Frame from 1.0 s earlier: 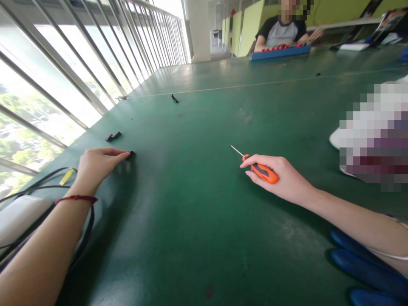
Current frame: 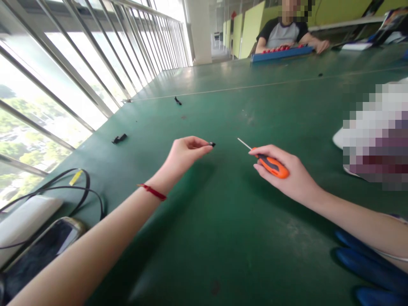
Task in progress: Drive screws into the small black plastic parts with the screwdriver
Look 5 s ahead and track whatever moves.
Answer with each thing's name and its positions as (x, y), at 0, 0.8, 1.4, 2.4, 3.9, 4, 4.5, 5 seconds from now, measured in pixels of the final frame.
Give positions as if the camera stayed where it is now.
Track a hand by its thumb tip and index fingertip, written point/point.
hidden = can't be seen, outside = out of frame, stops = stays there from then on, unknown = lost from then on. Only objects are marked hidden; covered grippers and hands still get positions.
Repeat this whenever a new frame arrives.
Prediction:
orange and black screwdriver: (266, 162) (290, 171) (291, 170) (283, 162) (285, 169) (285, 156) stops
small black plastic part: (211, 144) (231, 155) stops
left hand: (212, 146)/(207, 146) (235, 156)/(239, 155) stops
right hand: (256, 169)/(251, 160) (271, 168)/(273, 168) (273, 167)/(279, 166) (270, 166)/(276, 161) (270, 168)/(275, 158) (270, 167)/(286, 144) (270, 167)/(281, 143) (269, 166)/(280, 143)

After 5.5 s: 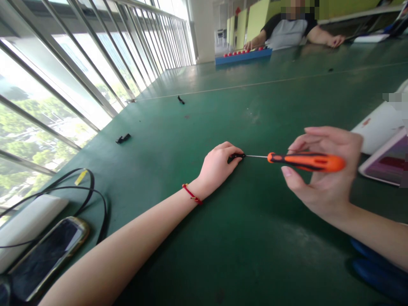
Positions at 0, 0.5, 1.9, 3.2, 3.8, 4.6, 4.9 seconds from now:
orange and black screwdriver: (297, 161) (293, 158) (295, 173) (292, 171) (293, 171) stops
right hand: (278, 170)/(302, 137) (278, 173)/(298, 140) (276, 169)/(278, 164) (277, 168)/(278, 163) (277, 168)/(278, 161) (277, 167)/(285, 149) (278, 166)/(279, 164)

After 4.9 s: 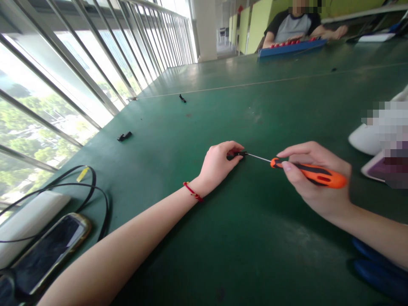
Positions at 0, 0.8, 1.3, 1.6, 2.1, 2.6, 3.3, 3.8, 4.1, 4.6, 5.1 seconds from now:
orange and black screwdriver: (298, 170) (302, 148) (302, 156) (297, 170) (296, 170) (295, 171) (295, 156) (295, 161) (295, 171) stops
right hand: (281, 165)/(281, 163) (285, 161)/(305, 140) (282, 167)/(310, 133) (281, 166)/(281, 162) (280, 166)/(282, 161) (279, 166)/(282, 158) (280, 167)/(294, 145) (280, 167)/(291, 151) (277, 167)/(284, 153) (277, 166)/(287, 148) (279, 171)/(301, 138)

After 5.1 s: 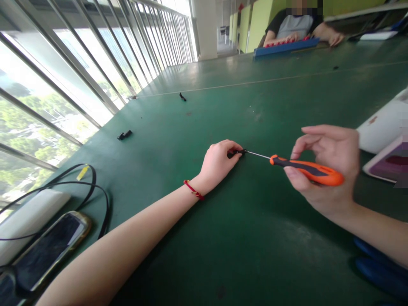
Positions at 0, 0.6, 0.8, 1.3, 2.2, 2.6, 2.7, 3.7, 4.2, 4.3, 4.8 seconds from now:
orange and black screwdriver: (297, 167) (295, 168) (296, 167) (296, 167) (295, 156) (296, 169) (296, 169) (297, 152) (295, 152) (297, 164) (298, 159)
right hand: (280, 169)/(302, 135) (280, 167)/(298, 137) (280, 165)/(281, 159) (280, 164)/(282, 159) (281, 166)/(294, 141) (280, 164)/(279, 162) (279, 165)/(279, 164) (283, 164)/(302, 138) (282, 164)/(301, 139) (281, 165)/(312, 129) (282, 165)/(313, 131)

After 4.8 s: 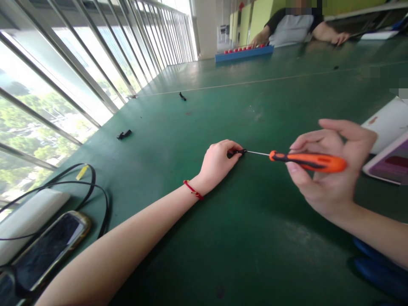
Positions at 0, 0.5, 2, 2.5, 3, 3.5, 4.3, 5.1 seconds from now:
orange and black screwdriver: (298, 160) hidden (295, 168) (297, 166) (295, 169) (296, 169) (297, 167) (294, 172)

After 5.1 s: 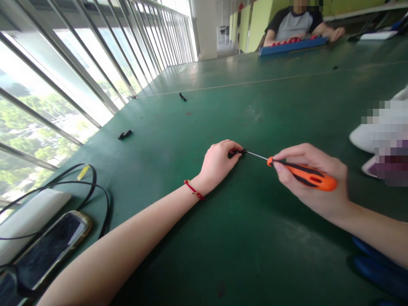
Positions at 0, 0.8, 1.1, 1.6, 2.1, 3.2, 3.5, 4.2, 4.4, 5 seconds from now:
orange and black screwdriver: (293, 171) (294, 155) (294, 170) (297, 169) (296, 166) (296, 152) (294, 170) (294, 161) (294, 167) (291, 173)
right hand: (274, 168)/(277, 163) (279, 166)/(295, 139) (276, 169)/(279, 160) (277, 166)/(280, 162) (276, 165)/(285, 140) (278, 165)/(295, 137) (274, 169)/(275, 164) (279, 165)/(284, 150) (277, 164)/(279, 157) (275, 173)/(274, 172)

